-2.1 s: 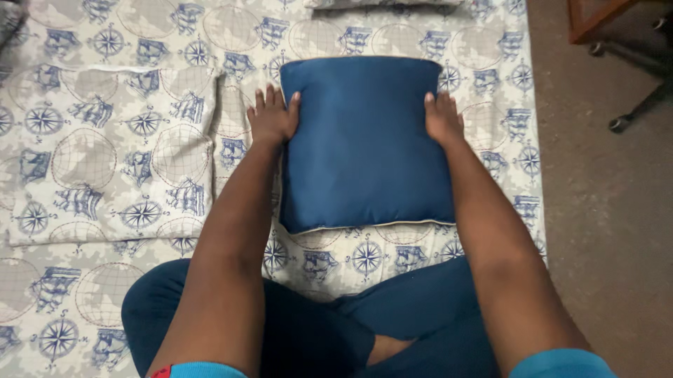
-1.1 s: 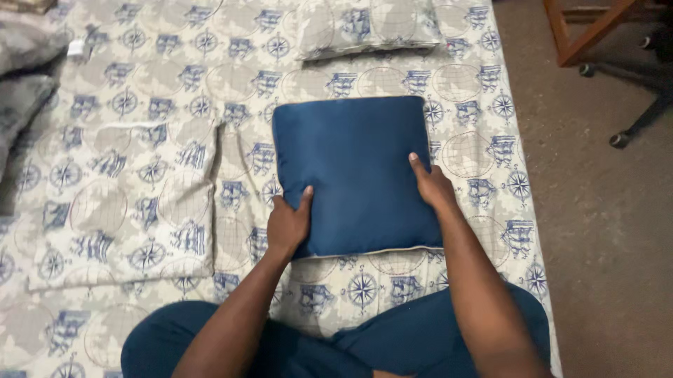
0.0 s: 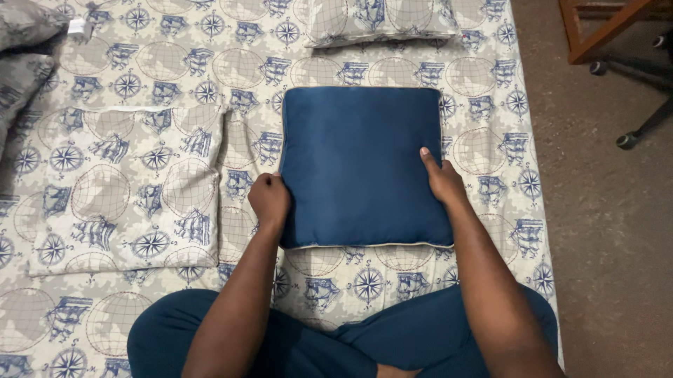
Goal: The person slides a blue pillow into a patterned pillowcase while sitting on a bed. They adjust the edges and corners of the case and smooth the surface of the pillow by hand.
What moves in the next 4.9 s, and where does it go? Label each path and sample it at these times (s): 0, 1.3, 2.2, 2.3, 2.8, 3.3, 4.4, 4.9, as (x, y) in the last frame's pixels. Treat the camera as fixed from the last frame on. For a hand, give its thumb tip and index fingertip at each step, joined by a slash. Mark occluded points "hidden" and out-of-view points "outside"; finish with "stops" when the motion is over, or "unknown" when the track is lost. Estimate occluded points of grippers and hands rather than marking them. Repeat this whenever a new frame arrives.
blue square pillow with cream piping: (365, 166) (366, 167) (364, 165) (364, 164) (358, 163) (351, 162) (358, 122) (357, 122)
left hand: (275, 172)/(277, 179) (275, 171)/(274, 183) (278, 168)/(278, 182) (277, 169)/(278, 183) (268, 165)/(270, 180) (287, 232)/(272, 235) (271, 199)/(273, 204) (273, 194)/(282, 201)
right hand: (423, 150)/(439, 164) (447, 156)/(448, 166) (444, 153)/(439, 164) (443, 152)/(439, 164) (440, 152)/(442, 167) (425, 225)/(436, 217) (448, 198)/(443, 188) (448, 198)/(444, 183)

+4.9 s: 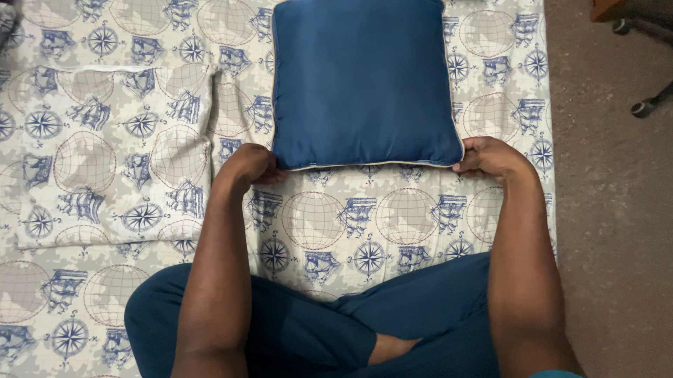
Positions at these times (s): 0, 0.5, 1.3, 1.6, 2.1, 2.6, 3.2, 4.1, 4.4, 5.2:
blue square pillow with cream piping: (363, 82) (363, 81) (360, 82) (358, 80) (359, 81) (366, 83) (366, 127) stops
left hand: (271, 160)/(280, 167) (270, 159)/(279, 167) (269, 158)/(275, 169) (267, 158)/(275, 170) (266, 156)/(270, 165) (286, 135)/(282, 146) (340, 137)/(310, 99) (350, 143)/(307, 103) (349, 141)/(308, 101) (352, 128)/(300, 82)
right hand: (455, 168)/(452, 152) (456, 168)/(449, 154) (480, 136)/(527, 78) (445, 158)/(458, 107) (439, 143)/(477, 94) (440, 122)/(441, 138) (386, 140)/(408, 97) (433, 114)/(455, 109) (432, 114)/(454, 109) (496, 135)/(563, 99)

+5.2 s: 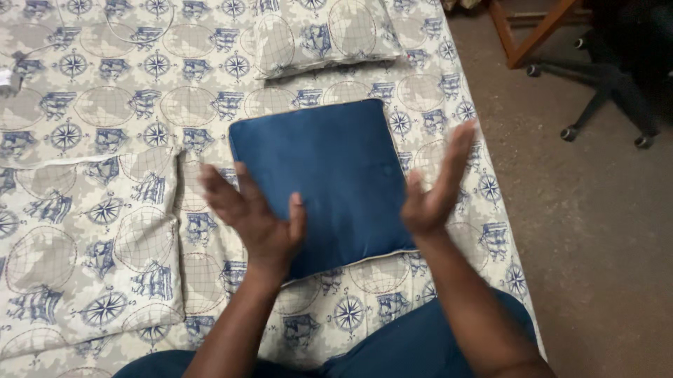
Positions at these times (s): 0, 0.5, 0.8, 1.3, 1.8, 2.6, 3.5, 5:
left hand: (301, 191)/(248, 162) (317, 202)/(271, 171) (315, 206)/(289, 176) (283, 190)/(239, 172) (259, 183)/(252, 189) (284, 201)/(250, 210) (314, 200)/(279, 170) (321, 195)/(271, 156)
right hand: (417, 175)/(458, 139) (369, 184)/(401, 145) (338, 199)/(353, 164) (339, 200)/(353, 162) (389, 238)/(386, 198) (381, 175)/(391, 142) (340, 190)/(358, 154) (339, 192)/(357, 155)

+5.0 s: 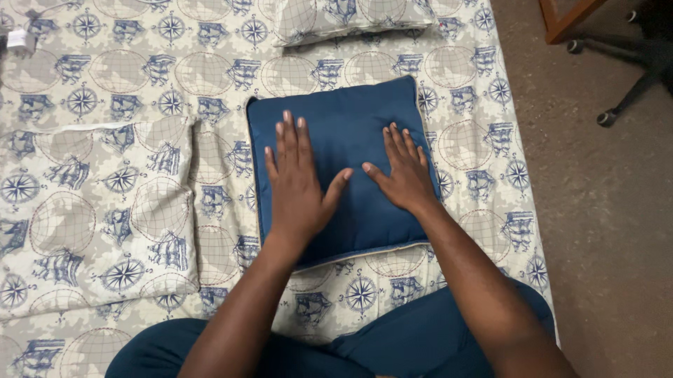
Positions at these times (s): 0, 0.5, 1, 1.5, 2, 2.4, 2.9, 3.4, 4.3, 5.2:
left hand: (349, 172)/(298, 123) (352, 186)/(321, 148) (359, 190)/(327, 151) (360, 184)/(328, 145) (360, 187)/(328, 146) (359, 190)/(327, 147) (356, 188)/(324, 147) (357, 189)/(324, 147) (325, 164)/(289, 137) (322, 161)/(286, 135)
right hand: (364, 167)/(388, 128) (363, 167)/(388, 127) (328, 121)/(352, 87) (339, 106)/(360, 78) (359, 131)/(385, 99) (368, 177)/(395, 142) (359, 171)/(390, 131) stops

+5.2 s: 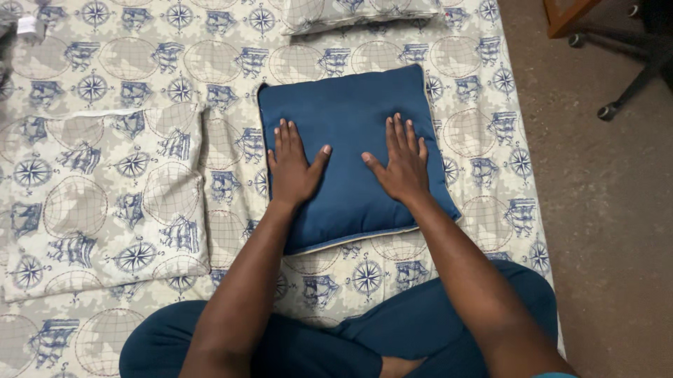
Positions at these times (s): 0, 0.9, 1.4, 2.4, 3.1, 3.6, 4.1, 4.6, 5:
blue square pillow with cream piping: (353, 159) (353, 159) (353, 159) (353, 159) (353, 159) (346, 156) (573, 95) (358, 158) (406, 166)
left hand: (325, 148)/(289, 123) (337, 145)/(300, 112) (336, 123)/(311, 87) (288, 103)/(270, 91) (251, 104)/(233, 87) (248, 81)/(238, 94) (195, 23)/(205, 34) (163, 125)/(181, 133) (231, 146)/(212, 155)
right hand: (365, 156)/(391, 119) (363, 155)/(387, 119) (359, 157)/(384, 119) (360, 157)/(381, 119) (359, 158)/(380, 119) (356, 156)/(379, 117) (458, 113)/(480, 76) (432, 154)/(438, 113) (576, 122)/(574, 114)

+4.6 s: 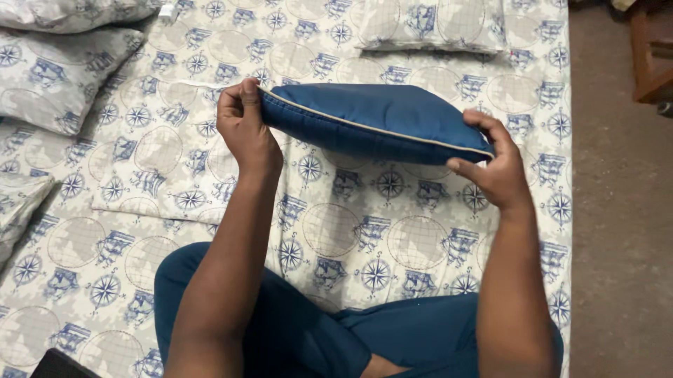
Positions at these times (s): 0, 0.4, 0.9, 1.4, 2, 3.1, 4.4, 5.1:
blue square pillow with cream piping: (370, 124) (416, 151) (422, 156) (425, 161) (421, 151) (415, 146) (418, 151) (421, 168)
left hand: (247, 86)/(257, 96) (283, 97)/(269, 102) (263, 94)/(263, 102) (275, 96)/(279, 95) (282, 96)/(264, 106) (253, 88)/(263, 85) (260, 86)/(264, 82) (263, 107)/(291, 131)
right hand: (455, 160)/(469, 126) (591, 144)/(597, 142) (619, 161)/(607, 164) (607, 157)/(603, 167) (600, 147)/(598, 158) (608, 145)/(603, 140) (618, 159)/(608, 160) (643, 172)/(593, 188)

